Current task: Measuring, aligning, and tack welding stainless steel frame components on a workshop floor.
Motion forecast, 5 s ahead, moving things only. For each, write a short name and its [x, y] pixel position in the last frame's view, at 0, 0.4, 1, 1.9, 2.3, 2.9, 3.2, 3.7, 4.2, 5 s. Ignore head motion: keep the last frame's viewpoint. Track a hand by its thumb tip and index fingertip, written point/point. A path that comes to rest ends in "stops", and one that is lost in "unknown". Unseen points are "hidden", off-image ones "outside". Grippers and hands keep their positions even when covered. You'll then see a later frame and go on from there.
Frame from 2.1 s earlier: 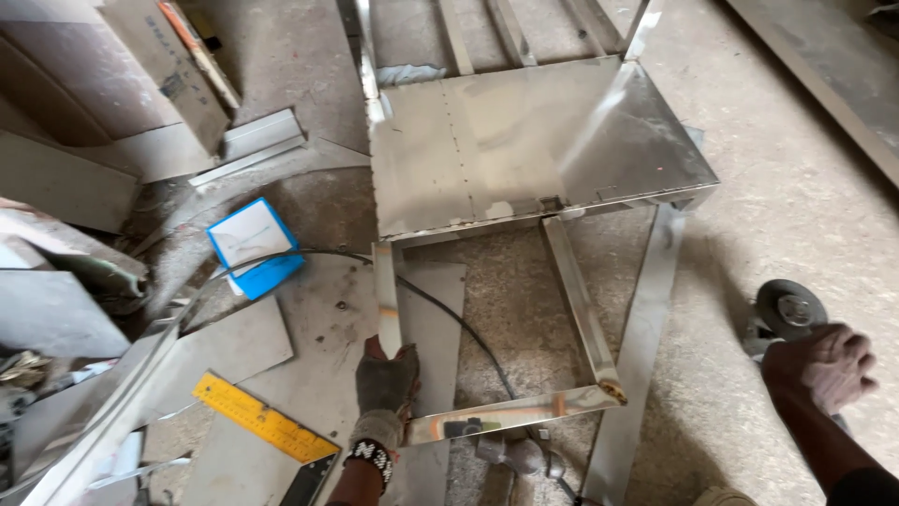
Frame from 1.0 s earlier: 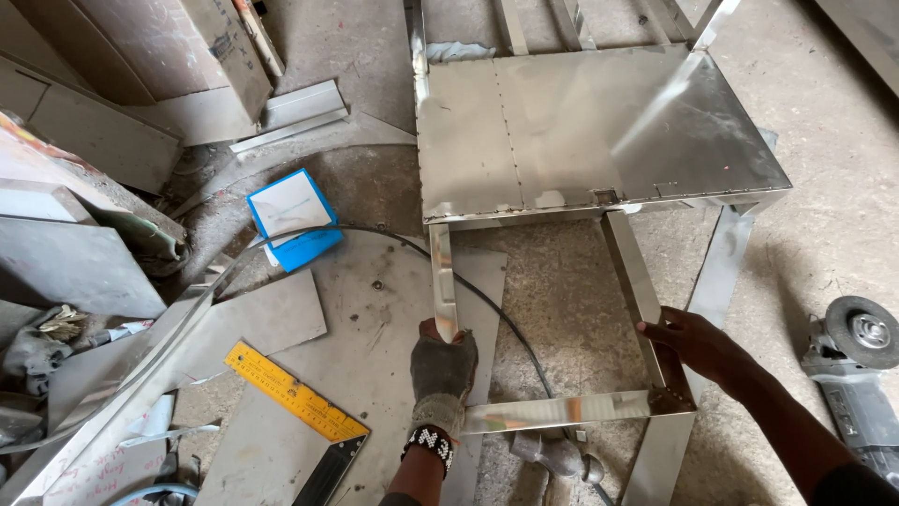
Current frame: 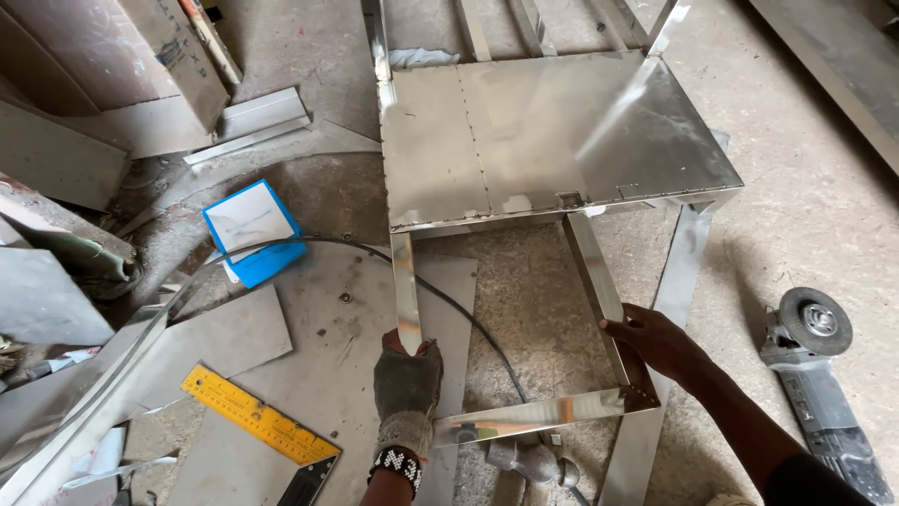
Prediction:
left hand: [427, 346]/[397, 335] [429, 345]/[408, 335] [428, 345]/[405, 332] [424, 348]/[403, 340] [424, 345]/[396, 333] [426, 346]/[404, 337] [427, 345]/[409, 340] [450, 332]/[415, 335] [452, 332]/[407, 337] [434, 338]/[401, 332]
right hand: [598, 323]/[622, 341] [600, 321]/[620, 341] [599, 321]/[621, 342] [598, 324]/[620, 346] [595, 322]/[624, 344] [593, 319]/[621, 343] [596, 318]/[620, 342] [605, 312]/[611, 310] [611, 308]/[610, 309] [611, 306]/[608, 308]

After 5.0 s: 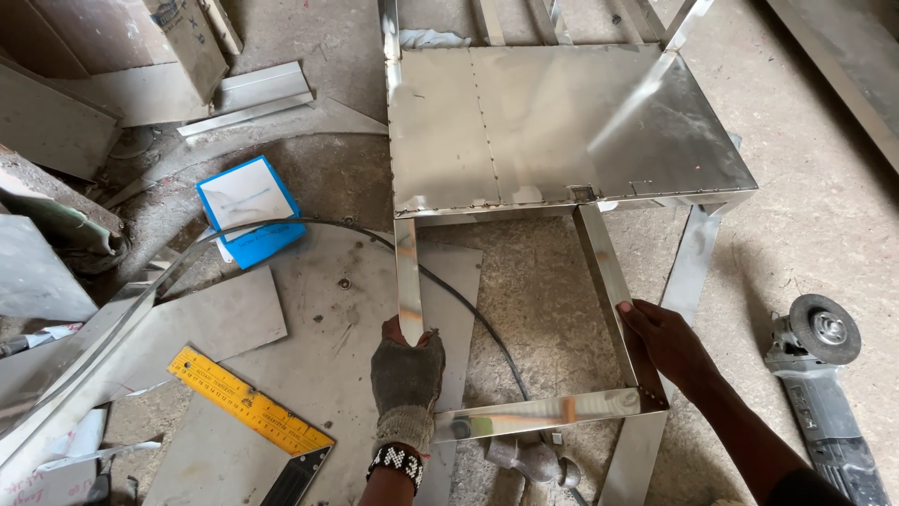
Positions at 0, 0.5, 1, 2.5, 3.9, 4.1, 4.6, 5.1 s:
left hand: [438, 329]/[403, 321] [430, 337]/[405, 322] [431, 337]/[407, 322] [432, 334]/[401, 318] [431, 332]/[410, 318] [432, 332]/[398, 313] [434, 331]/[405, 314] [434, 335]/[385, 294]
right hand: [621, 304]/[617, 306] [620, 303]/[634, 339] [622, 303]/[633, 340] [623, 303]/[630, 338] [623, 303]/[623, 336] [622, 303]/[627, 336] [625, 302]/[630, 340] [625, 307]/[634, 345]

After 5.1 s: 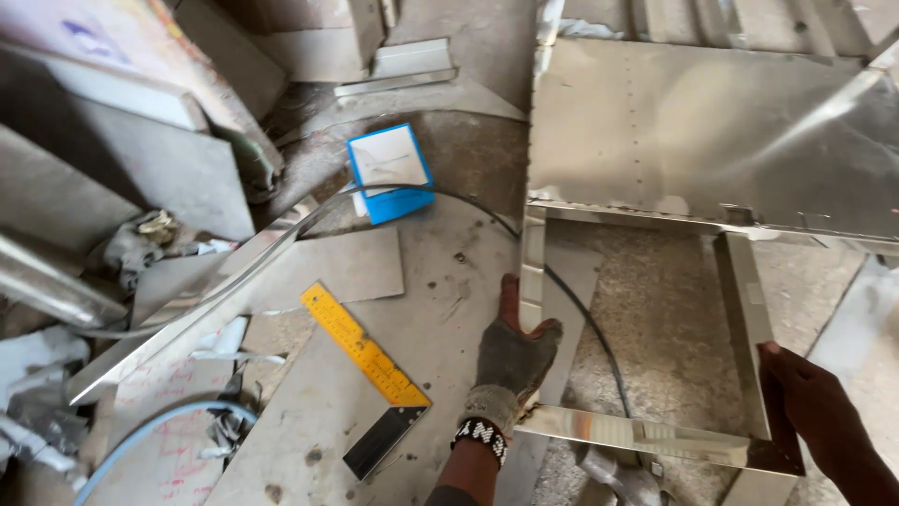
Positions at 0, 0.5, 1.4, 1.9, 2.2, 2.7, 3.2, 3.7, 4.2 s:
right hand: [764, 347]/[764, 390] [784, 346]/[779, 355] [780, 345]/[775, 355] [779, 343]/[770, 350] [772, 347]/[777, 378] [770, 343]/[759, 384] [768, 342]/[762, 380] [769, 342]/[748, 373] [767, 343]/[760, 362]

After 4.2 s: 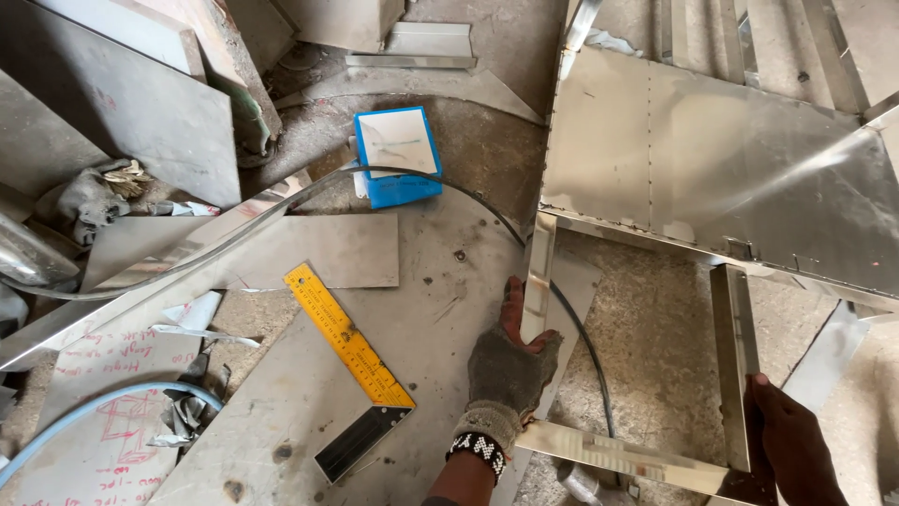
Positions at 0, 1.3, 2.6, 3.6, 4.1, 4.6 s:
right hand: [755, 376]/[743, 393] [760, 373]/[761, 417] [760, 362]/[734, 376] [746, 347]/[725, 369] [748, 348]/[726, 366] [747, 343]/[729, 360]

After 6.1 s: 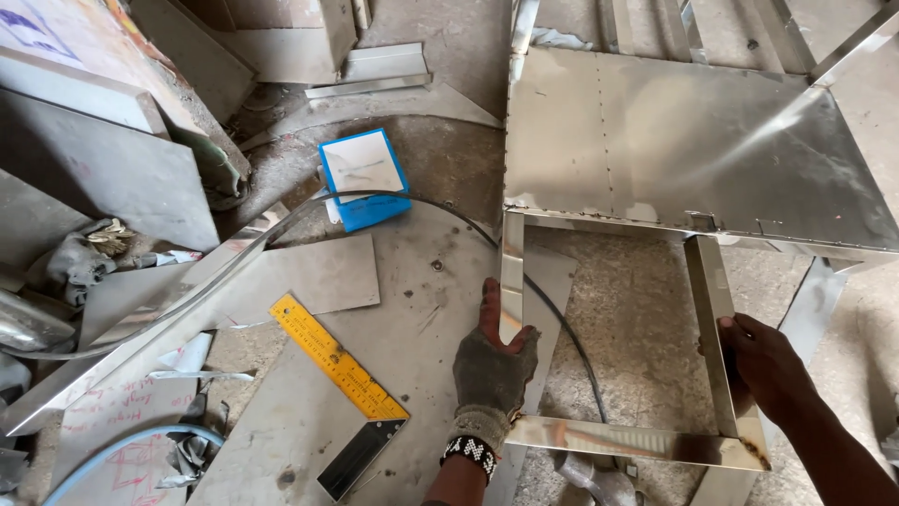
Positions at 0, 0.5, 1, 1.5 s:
right hand: [723, 318]/[707, 348] [723, 319]/[706, 345] [722, 322]/[714, 342] [719, 314]/[709, 316]

